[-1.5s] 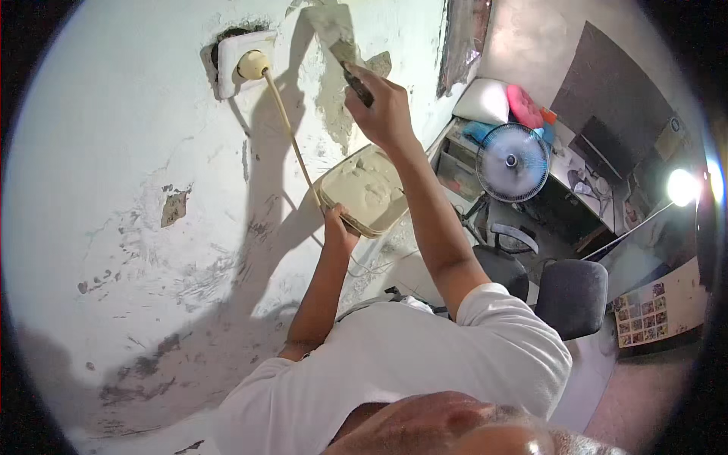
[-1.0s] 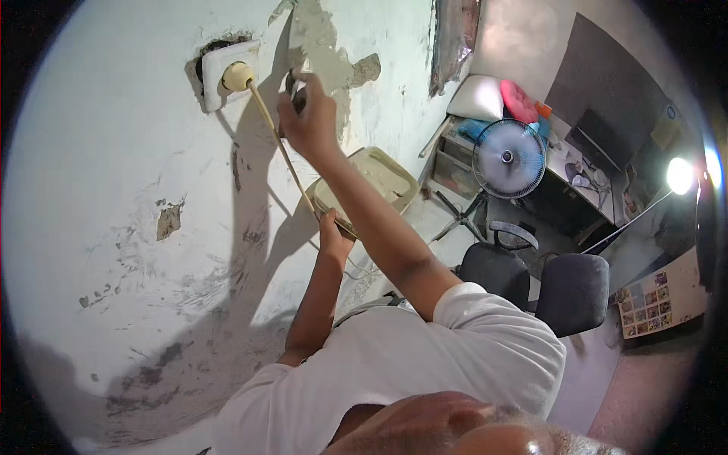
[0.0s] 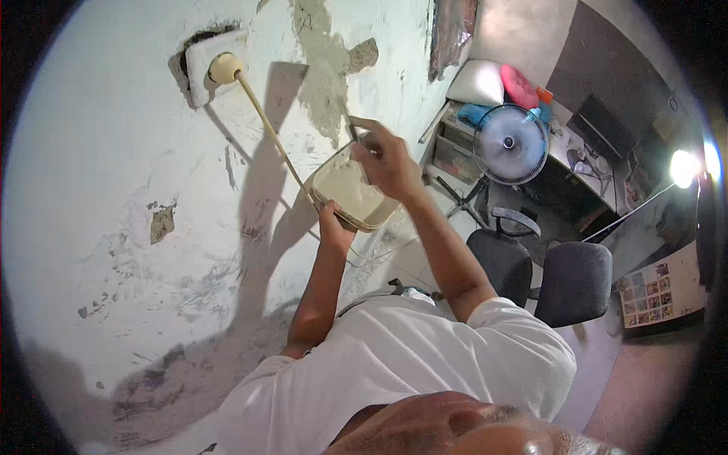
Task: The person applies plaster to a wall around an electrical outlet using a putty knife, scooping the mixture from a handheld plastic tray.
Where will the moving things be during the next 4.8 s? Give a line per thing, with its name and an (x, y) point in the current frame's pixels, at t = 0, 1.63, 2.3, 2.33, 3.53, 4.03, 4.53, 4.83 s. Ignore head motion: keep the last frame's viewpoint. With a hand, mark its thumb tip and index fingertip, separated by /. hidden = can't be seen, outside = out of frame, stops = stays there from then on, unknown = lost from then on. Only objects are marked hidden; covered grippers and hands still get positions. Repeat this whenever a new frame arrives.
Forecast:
metal putty knife with dark handle: (353, 125) (369, 193) (398, 166) (401, 166) (302, 13) (282, 30) (332, 85) (382, 128)
beige plastic plaster tray: (355, 184) (371, 185) (368, 176) (368, 175) (363, 179) (366, 173) (364, 178) (356, 174)
left hand: (336, 197)/(340, 183) (345, 206)/(348, 196) (343, 194)/(344, 174) (342, 196)/(343, 176) (334, 190)/(338, 186) (334, 187)/(340, 187) (332, 189)/(341, 174) (334, 189)/(341, 169)
right hand: (360, 146)/(354, 125) (386, 199)/(378, 195) (421, 179)/(409, 168) (423, 179)/(410, 167) (300, 45)/(305, 21) (276, 64)/(283, 38) (341, 130)/(340, 94) (400, 162)/(392, 126)

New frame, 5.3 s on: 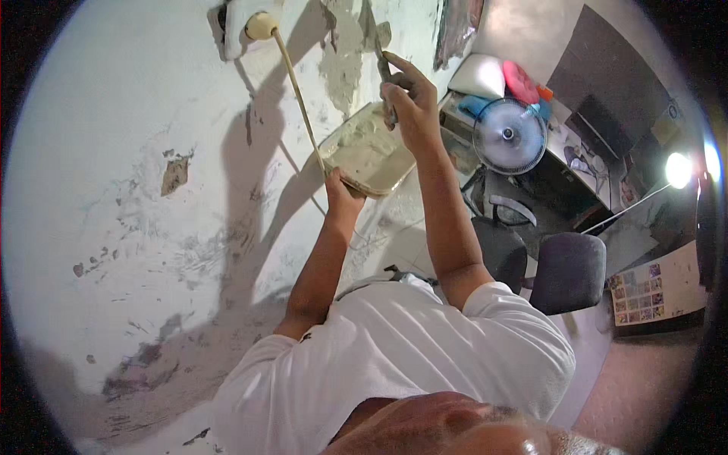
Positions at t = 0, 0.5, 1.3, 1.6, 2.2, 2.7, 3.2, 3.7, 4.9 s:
metal putty knife with dark handle: (381, 59) outside (319, 21) (344, 24) (357, 53) (386, 105) (390, 87) outside (364, 21)
left hand: (343, 163)/(351, 146) (338, 162)/(346, 162) (340, 169)/(345, 161) (339, 168)/(342, 166) (340, 168)/(347, 156) (344, 175)/(347, 154) (342, 170)/(344, 153) (335, 168)/(341, 166) (344, 171)/(348, 148)
right hand: (387, 86)/(385, 57) (303, 26)/(312, 2) (316, 54)/(322, 28) (338, 56)/(347, 30) (353, 89)/(359, 61) (410, 139)/(402, 113) (410, 117)/(397, 94) (311, 13)/outside (372, 63)/(373, 31)

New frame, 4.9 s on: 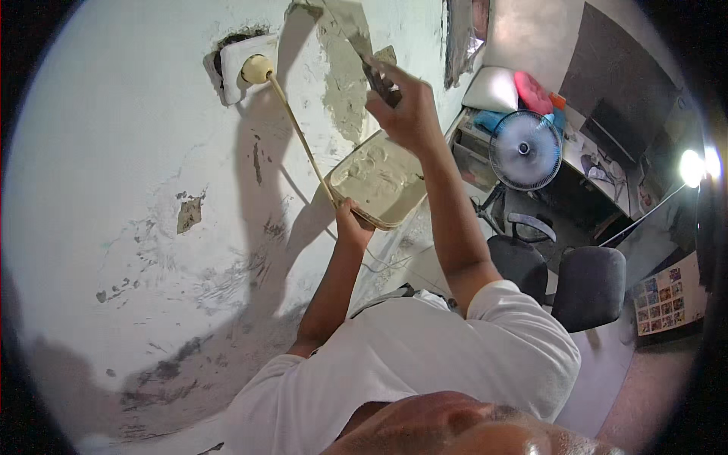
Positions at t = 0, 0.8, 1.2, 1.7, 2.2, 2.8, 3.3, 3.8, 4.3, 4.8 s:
metal putty knife with dark handle: (363, 55) (366, 17) (306, 61) (323, 19) (351, 24) (366, 37) (413, 27) (382, 3) outside (449, 105)
left hand: (358, 202)/(363, 178) (352, 198)/(359, 180) (356, 200)/(360, 189) (356, 200)/(360, 180) (354, 201)/(360, 186) (356, 199)/(360, 179) (356, 203)/(358, 183) (366, 214)/(363, 194) (367, 210)/(365, 189) (360, 203)/(360, 180)
right hand: (375, 97)/(374, 64) (365, 53)/(372, 23) (308, 101)/(314, 66) (333, 53)/(335, 21) (347, 60)/(353, 32) (379, 72)/(374, 44) (432, 40)/(423, 34) (406, 13)/(395, 12) outside (469, 122)/(456, 111)

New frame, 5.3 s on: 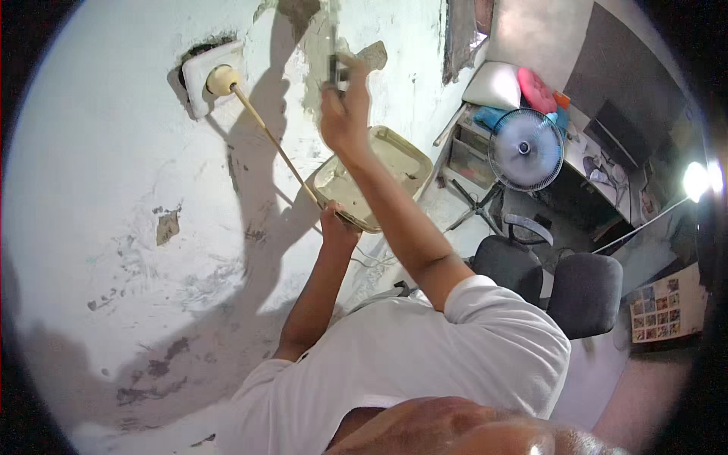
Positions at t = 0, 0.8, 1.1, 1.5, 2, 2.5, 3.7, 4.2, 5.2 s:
metal putty knife with dark handle: (333, 48) (359, 44) (327, 67) (322, 16) (329, 35) (327, 66) (344, 50) (337, 73) (341, 135)
left hand: (334, 203)/(344, 193) (343, 204)/(350, 179) (343, 201)/(352, 181) (344, 200)/(352, 181) (343, 202)/(348, 192) (339, 197)/(347, 186) (342, 202)/(346, 185) (336, 198)/(344, 185) (326, 190)/(342, 178)
right hand: (336, 87)/(345, 61) (355, 79)/(361, 62) (331, 97)/(336, 76) (324, 52)/(332, 32) (328, 72)/(342, 52) (319, 100)/(337, 75) (329, 81)/(344, 67) (317, 102)/(332, 88) (333, 161)/(342, 143)

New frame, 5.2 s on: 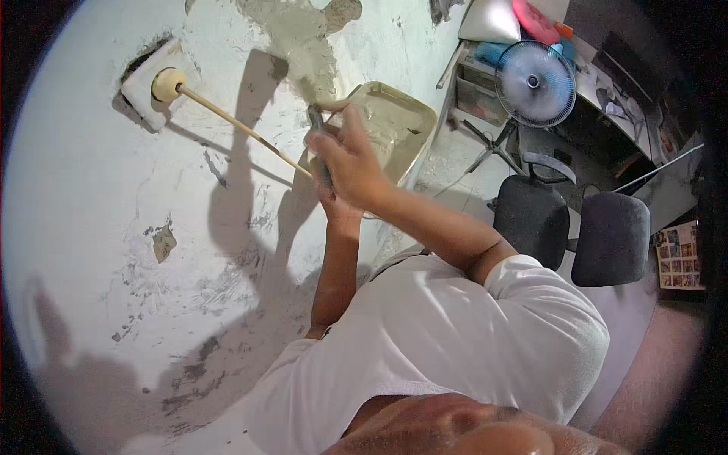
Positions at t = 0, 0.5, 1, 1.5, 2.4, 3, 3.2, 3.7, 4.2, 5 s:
metal putty knife with dark handle: (313, 105) (333, 134) (321, 111) (346, 100) (433, 157) (486, 152) (481, 118) (442, 94) (429, 109) (436, 119)
beige plastic plaster tray: (373, 141) (369, 142) (372, 141) (368, 143) (373, 148) (382, 149) (381, 149) (392, 155) (392, 152) (375, 142)
left hand: (317, 163)/(332, 145) (332, 171)/(337, 151) (339, 178)/(339, 152) (331, 176)/(340, 153) (345, 186)/(346, 160) (351, 191)/(352, 163) (355, 190)/(354, 165) (369, 192)/(366, 173) (370, 189)/(363, 164) (354, 179)/(350, 156)
right hand: (310, 136)/(317, 112) (346, 150)/(340, 126) (325, 134)/(327, 116) (353, 124)/(352, 107) (457, 172)/(448, 153) (515, 166)/(501, 146) (516, 143)/(502, 120) (468, 84)/(461, 85) (441, 104)/(435, 108) (465, 127)/(455, 120)

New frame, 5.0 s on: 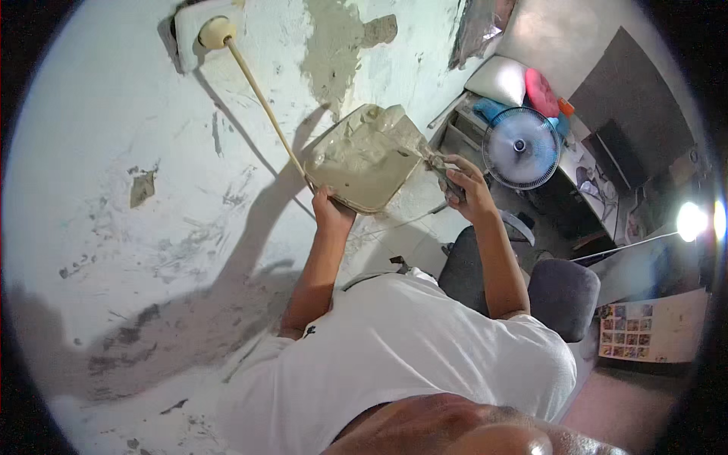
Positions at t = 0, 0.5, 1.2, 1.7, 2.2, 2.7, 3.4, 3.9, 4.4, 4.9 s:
metal putty knife with dark handle: (427, 154) (409, 143) (339, 72) (306, 104) (313, 84) (328, 72) (313, 101) (313, 93) (364, 82) (329, 116)
left hand: (334, 186)/(336, 164) (325, 182)/(332, 156) (327, 175)/(334, 156) (311, 159)/(332, 143) (326, 176)/(332, 160) (326, 176)/(333, 162) (316, 166)/(330, 155) (312, 165)/(330, 154) (323, 183)/(330, 159) (315, 171)/(327, 156)
right hand: (450, 168)/(443, 159) (431, 177)/(423, 157) (329, 109)/(347, 81) (281, 153)/(294, 137) (283, 131)/(303, 121) (291, 106)/(315, 98) (284, 144)/(304, 136) (284, 133)/(306, 128) (338, 116)/(348, 111) (301, 167)/(316, 150)

